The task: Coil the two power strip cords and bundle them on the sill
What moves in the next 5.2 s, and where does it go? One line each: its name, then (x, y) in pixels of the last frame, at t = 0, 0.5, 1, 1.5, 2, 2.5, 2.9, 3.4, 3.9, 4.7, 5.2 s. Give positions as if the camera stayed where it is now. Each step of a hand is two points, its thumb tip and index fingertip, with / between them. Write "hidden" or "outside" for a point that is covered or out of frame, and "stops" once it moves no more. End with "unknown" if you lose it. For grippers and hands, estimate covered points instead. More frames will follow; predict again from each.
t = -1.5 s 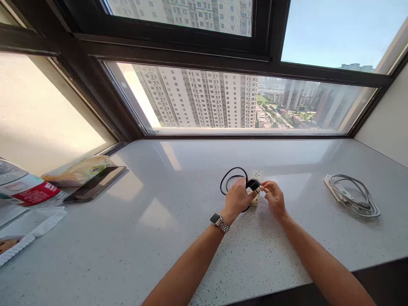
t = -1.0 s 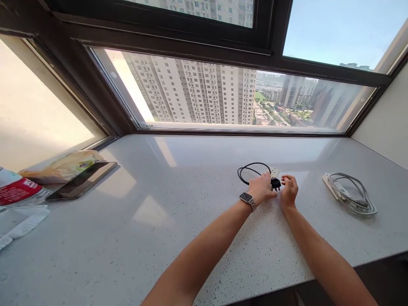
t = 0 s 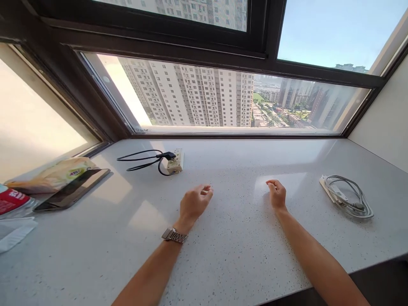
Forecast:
white power strip with grey cord: (336, 193) (336, 193) (336, 193) (336, 193) (289, 186) (245, 201) (244, 200) (244, 200) (243, 201) (243, 198) (244, 196)
left hand: (211, 189)/(210, 187) (235, 202)/(227, 211) (239, 204)/(231, 214) (238, 203)/(229, 212) (242, 204)/(236, 210) (241, 205)/(236, 209) (243, 206)/(238, 207) (246, 210)/(244, 201) (250, 215)/(247, 210) (235, 207)/(235, 209) (212, 186)/(211, 178)
right hand: (270, 182)/(265, 184) (269, 187)/(264, 190) (266, 186)/(262, 188) (288, 185)/(288, 180) (286, 184)/(290, 180) (246, 194)/(253, 205) (253, 194)/(249, 200) (251, 201)/(252, 205) (293, 178)/(283, 186) (273, 185)/(274, 196) (279, 177)/(283, 184)

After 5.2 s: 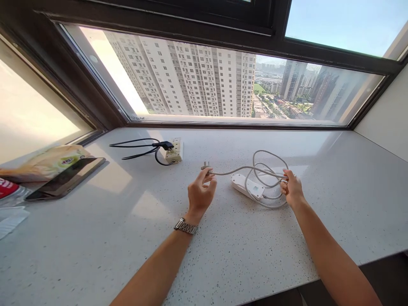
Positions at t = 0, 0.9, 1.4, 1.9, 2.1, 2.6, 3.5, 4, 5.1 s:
white power strip with grey cord: (248, 187) (247, 188) (248, 181) (265, 163) (266, 164) (273, 164) (273, 165) (271, 169) (292, 180)
left hand: (214, 177)/(213, 169) (224, 174)/(227, 184) (229, 180)/(227, 191) (218, 170)/(225, 177) (193, 162)/(198, 170) unknown
right hand: (284, 168)/(288, 176) (240, 204)/(241, 209) (245, 198)/(241, 191) (239, 222)/(248, 214) (253, 214)/(265, 210) (268, 181)/(282, 192) (250, 202)/(248, 204) (278, 171)/(280, 189) (267, 189)/(281, 193)

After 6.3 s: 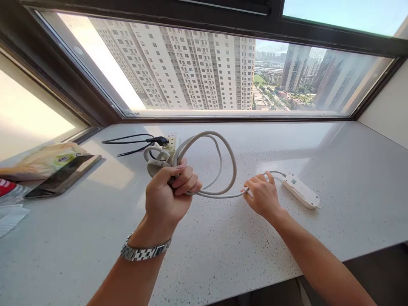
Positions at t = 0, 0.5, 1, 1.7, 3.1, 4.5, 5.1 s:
cream power strip with black cord: (171, 143) (171, 143) (171, 143) (171, 143) hidden (262, 148) (262, 150)
white power strip with grey cord: (302, 191) (283, 201) (262, 226) (265, 204) (270, 208) (278, 192) (366, 200)
left hand: (182, 167)/(170, 172) (200, 174)/(191, 178) (267, 199)/(262, 202) (183, 142)/(174, 139) unknown
right hand: (248, 187)/(249, 190) (265, 171)/(271, 181) (258, 190)/(246, 186) (275, 166)/(271, 168) (273, 167)/(268, 166) (289, 160)/(287, 162) (344, 157)/(350, 161)

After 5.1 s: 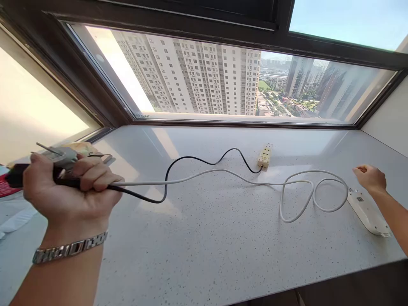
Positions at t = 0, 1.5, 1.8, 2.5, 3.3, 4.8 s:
cream power strip with black cord: (265, 156) (266, 154) (291, 156) (314, 153) stops
white power strip with grey cord: (368, 212) (356, 219) (352, 223) (361, 219) stops
right hand: (347, 166)/(352, 170) (249, 176)/(252, 172) (300, 166)/(305, 170) (310, 154)/(290, 168) (258, 183)/(263, 172) (249, 179)/(254, 180)

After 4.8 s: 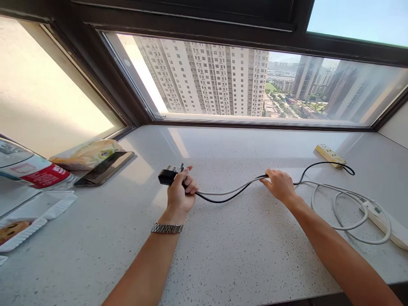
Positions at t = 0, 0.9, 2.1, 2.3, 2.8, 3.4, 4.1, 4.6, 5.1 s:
cream power strip with black cord: (330, 156) (330, 156) (331, 157) (329, 160) (327, 167) stops
white power strip with grey cord: (387, 224) (391, 221) outside outside (396, 219) (399, 220) (405, 217) stops
left hand: (190, 169)/(192, 168) (227, 191)/(236, 196) (265, 175)/(234, 183) (276, 191)/(250, 195) (286, 213)/(261, 222) (250, 192)/(257, 168) (280, 171)/(276, 172) (267, 190)/(263, 182) (273, 196)/(265, 192)
right hand: (262, 179)/(267, 180) (268, 178)/(271, 184) (276, 172)/(280, 175) (277, 170)/(276, 173) (263, 184)/(271, 189) (270, 191)/(277, 197) (279, 174)/(279, 183) (280, 178)/(279, 187) (276, 193)/(273, 198)

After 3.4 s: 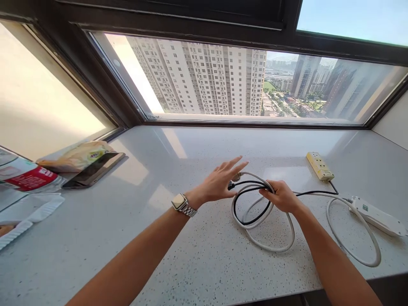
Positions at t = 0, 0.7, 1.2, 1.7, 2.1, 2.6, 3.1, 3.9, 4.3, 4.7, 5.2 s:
cream power strip with black cord: (319, 167) (319, 166) (320, 166) (320, 166) (318, 166) (318, 167) (319, 167) (312, 161) (312, 161) (298, 166) (275, 174)
white power strip with grey cord: (379, 217) (380, 215) (382, 215) (379, 214) (376, 213) (376, 214) (372, 212) (286, 181) (275, 184) (275, 184) (269, 185)
left hand: (240, 192)/(248, 168) (267, 171)/(264, 171) (257, 190)/(254, 182) (260, 196)/(254, 191) (248, 180)/(255, 181) (248, 185)/(243, 194) (244, 187)/(241, 195) (255, 214)/(253, 178) (258, 219)/(261, 189) (249, 232)/(248, 192) (261, 218)/(273, 184)
right hand: (260, 190)/(268, 196) (268, 174)/(270, 183) (269, 177)/(269, 186) (264, 192)/(263, 197) (261, 213)/(265, 207) (261, 217)/(261, 212) (354, 211)/(356, 195) (274, 181)/(283, 174) (288, 163)/(290, 158) (292, 165)/(292, 163) (266, 181)/(262, 175)

